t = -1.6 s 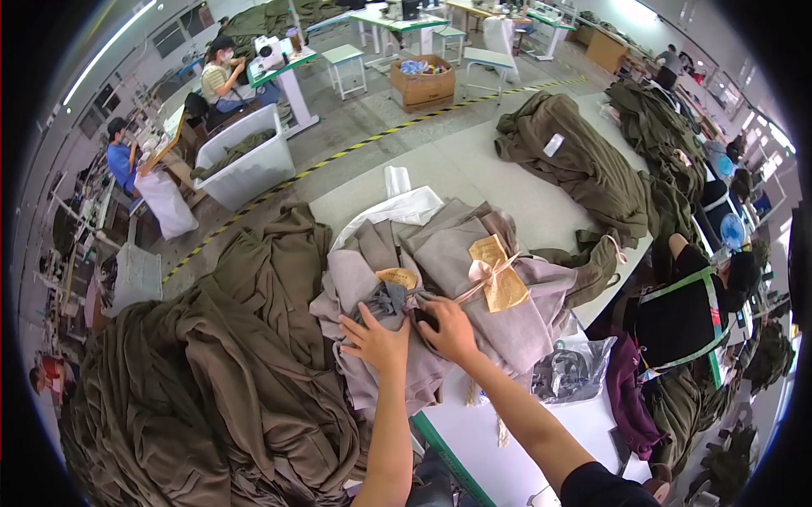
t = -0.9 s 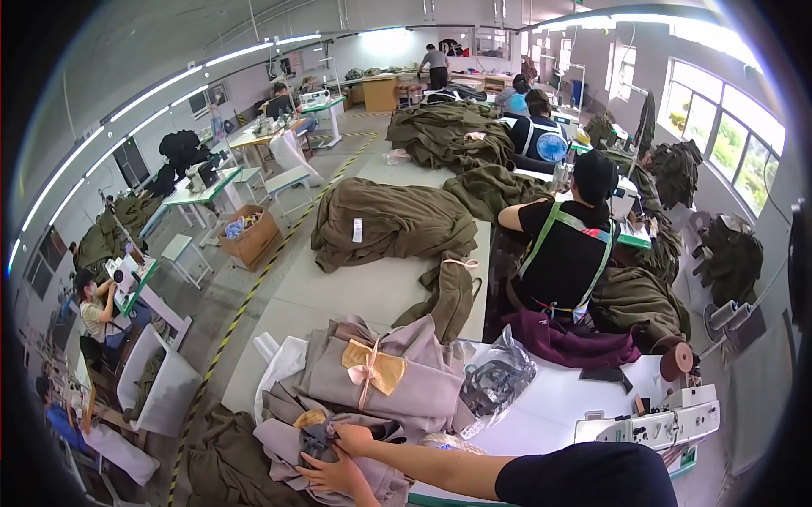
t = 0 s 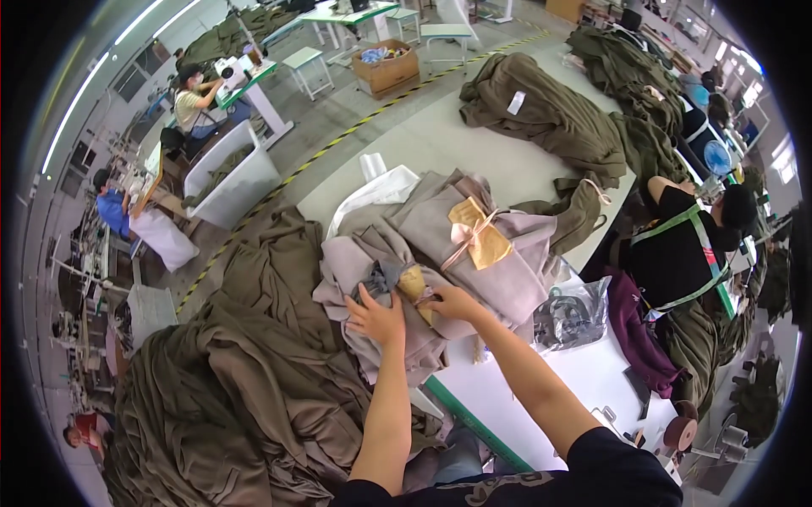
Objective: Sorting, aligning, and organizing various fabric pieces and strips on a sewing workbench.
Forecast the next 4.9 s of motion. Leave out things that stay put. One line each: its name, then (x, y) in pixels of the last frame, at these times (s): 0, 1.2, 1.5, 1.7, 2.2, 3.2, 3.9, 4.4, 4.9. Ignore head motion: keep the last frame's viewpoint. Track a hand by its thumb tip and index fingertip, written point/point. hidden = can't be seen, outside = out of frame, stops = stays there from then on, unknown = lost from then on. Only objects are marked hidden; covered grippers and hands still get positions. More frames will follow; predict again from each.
grey fabric strip bundle with pink tie: (419, 302) (511, 445) (519, 464) (512, 461) (510, 421) (519, 416) stops
yellow paper tag: (412, 284) (521, 421) (531, 442) (531, 441) (530, 417) stops
clear plastic bag of dark zippers: (571, 317) (571, 317) (571, 317) (571, 317) (571, 317) (628, 368) (568, 428) (560, 430) (552, 423)
cream strip bundle in SAB wrapper: (481, 349) (481, 349) (481, 349) (481, 349) (481, 349) (481, 349) (480, 371) (481, 456) (493, 483)
left hand: (392, 294)/(359, 286) (391, 283)/(357, 275) (406, 296)/(388, 278) (476, 374)/(486, 358) (486, 390)/(491, 372) (491, 357)/(486, 339) (524, 311)/(518, 308) (552, 410)/(569, 390) (528, 440)/(543, 420)
right hand: (424, 305)/(425, 296) (527, 449)/(532, 439) (529, 470)/(536, 460) (527, 469)/(534, 460) (529, 431)/(538, 423) (655, 361)/(661, 352) (591, 425)/(598, 413) (598, 422)/(609, 412) (614, 451)/(612, 424)

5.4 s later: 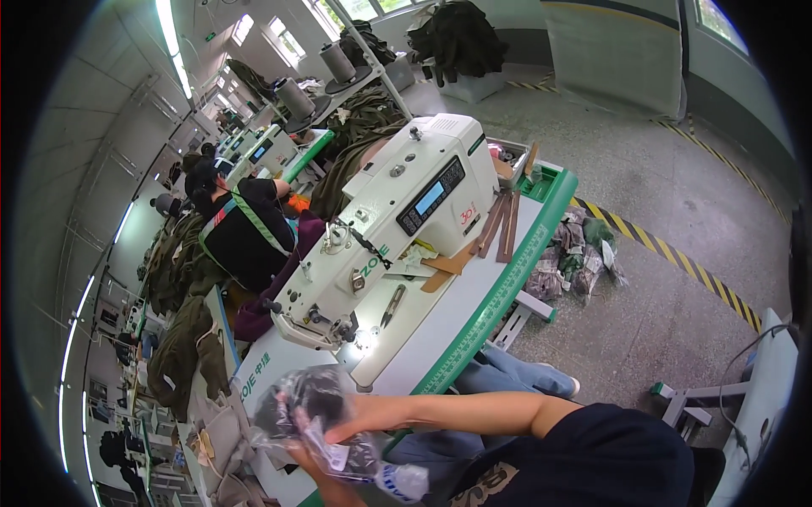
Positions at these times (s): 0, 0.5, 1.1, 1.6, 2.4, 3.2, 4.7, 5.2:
grey fabric strip bundle with pink tie: (334, 438) (334, 438) (334, 438) (334, 438) (337, 441) (285, 427) stops
clear plastic bag of dark zippers: (311, 412) (527, 268) (488, 82) (426, 140) hidden (401, 145) stops
cream strip bundle in SAB wrapper: (397, 479) (571, 326) (504, 131) hidden hidden hidden hidden hidden
left hand: (301, 417)/(287, 398) (454, 373)/(453, 349) (402, 395)/(389, 384) (400, 407)/(390, 398) (352, 428)/(347, 417) (359, 458)/(352, 444) (374, 461)/(372, 459) (342, 450)/(353, 446)
right hand: (329, 438)/(302, 410) (524, 277)/(519, 248) (497, 103)/(496, 85) (445, 156)/(432, 151) (449, 118)/(447, 122) (480, 94)/(479, 102) (352, 236)/(358, 221) (336, 251)/(341, 246)

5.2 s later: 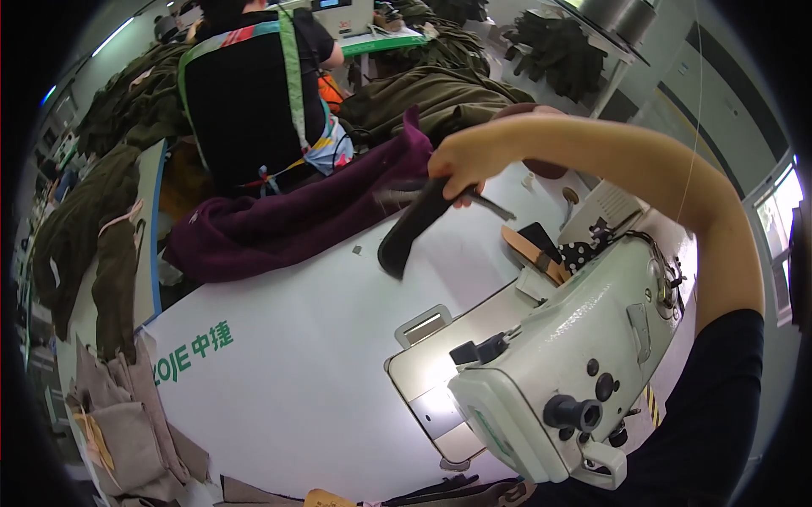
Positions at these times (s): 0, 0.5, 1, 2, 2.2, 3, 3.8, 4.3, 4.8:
grey fabric strip bundle with pink tie: (273, 497) (273, 497) (273, 497) (349, 496) (349, 498) (320, 486) (343, 488) (346, 486) outside
yellow paper tag: (327, 499) (327, 499) (327, 499) outside outside (305, 506) outside (319, 498) (301, 470)
dark curved fabric piece: (425, 215) (487, 244) (503, 173) (678, 248) (687, 250) (687, 250) hidden hidden hidden
bunch of brown strips: (636, 304) (636, 304) (636, 304) (636, 304) (636, 304) (692, 271) (648, 233) hidden hidden
left hand: outside outside outside outside/(350, 499) outside/(349, 504) outside/(325, 497) outside/(341, 492) outside (258, 502)/(245, 483)
right hand: (454, 208)/(455, 201) (524, 262)/(524, 238) (510, 189)/(512, 170) (652, 195)/(648, 187) (661, 222)/(659, 213) (682, 260)/(680, 253) (651, 225)/(649, 217) (532, 465)/(528, 461) (439, 503)/(430, 494)

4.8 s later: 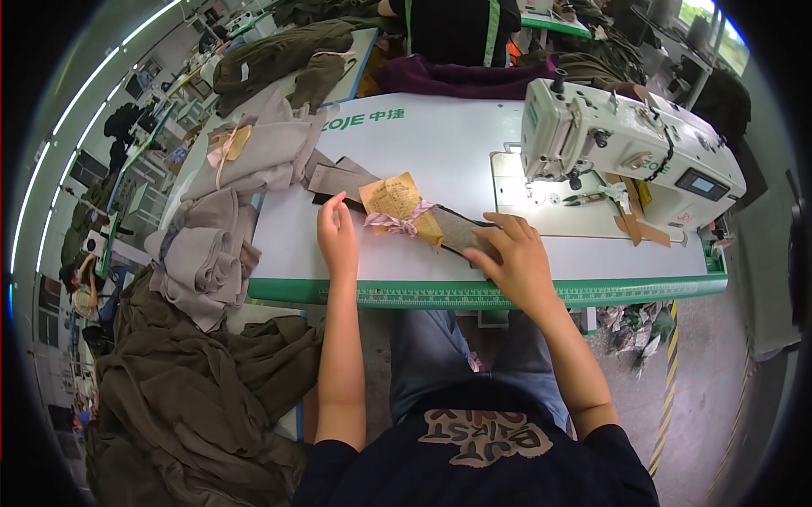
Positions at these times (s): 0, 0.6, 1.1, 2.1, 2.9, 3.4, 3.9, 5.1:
grey fabric strip bundle with pink tie: (409, 221) (399, 211) (399, 203) (425, 222) (413, 213) (408, 215) (409, 214) (418, 195)
yellow paper tag: (395, 200) (393, 190) (392, 190) (409, 214) (407, 206) (384, 213) (368, 239) (328, 228)
left hand: (346, 203)/(346, 191) (392, 228)/(397, 205) (403, 224)/(408, 208) (424, 240)/(423, 227) (383, 220)/(363, 198) (331, 265)/(313, 247) (394, 271)/(395, 267) (386, 184)/(414, 172)
right hand: (476, 251)/(477, 230) (404, 226)/(401, 216) (417, 215)/(417, 209) (469, 209)/(465, 210) (464, 236)/(473, 210) (465, 248)/(469, 220) (464, 248)/(465, 222) (432, 180)/(424, 178)

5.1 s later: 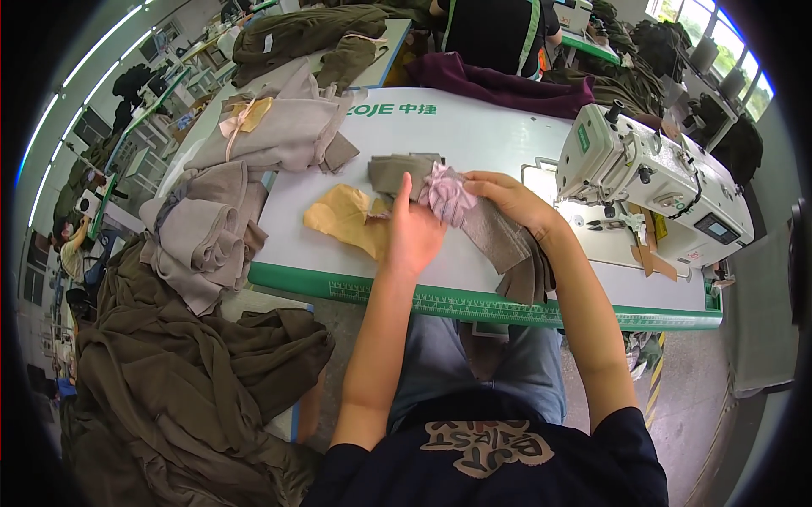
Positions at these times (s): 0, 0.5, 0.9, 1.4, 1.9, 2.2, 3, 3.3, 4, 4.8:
grey fabric strip bundle with pink tie: (447, 198) (444, 199) (444, 198) (446, 198) (446, 199) (448, 198) (452, 197) (454, 198) (455, 196) (429, 212)
left hand: (420, 183)/(448, 174) (410, 165)/(440, 155) stops
right hand: (469, 185)/(457, 182) (470, 207)/(473, 214) (466, 214)/(464, 223) (468, 213)/(466, 222) (469, 214)/(466, 222) (471, 214)/(468, 223) (474, 226)/(471, 223) (481, 226)/(471, 222) (483, 233)/(469, 227) (630, 232)/(632, 231)

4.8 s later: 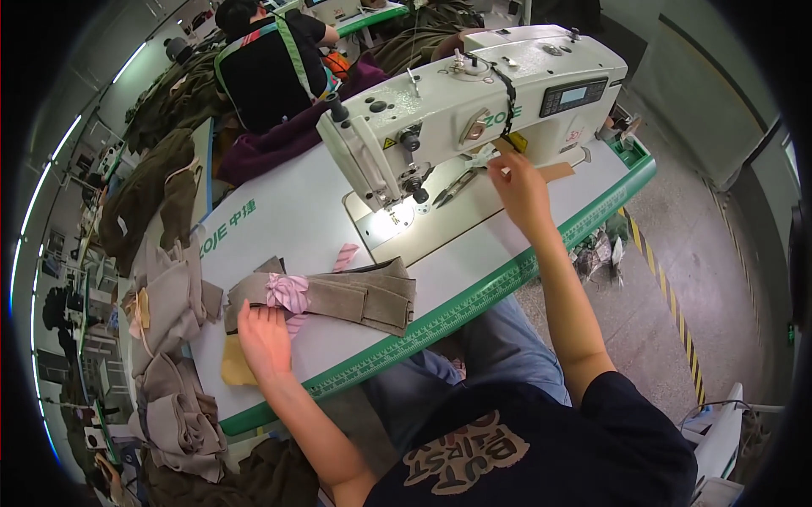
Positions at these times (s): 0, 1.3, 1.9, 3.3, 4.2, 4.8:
bunch of small white labels: (485, 156) (519, 198) (529, 202) (539, 198) (530, 205) (542, 189)
left hand: (242, 301)/(260, 285) (487, 209)/(484, 208) (488, 212)/(488, 206) (489, 214)/(489, 205) (495, 218)/(494, 204) (500, 199)/(497, 199)
right hand: (484, 174)/(488, 169) (501, 201)/(493, 195) (517, 203)/(504, 189) (529, 198)/(519, 179) (521, 212)/(503, 206) (521, 201)/(513, 187)

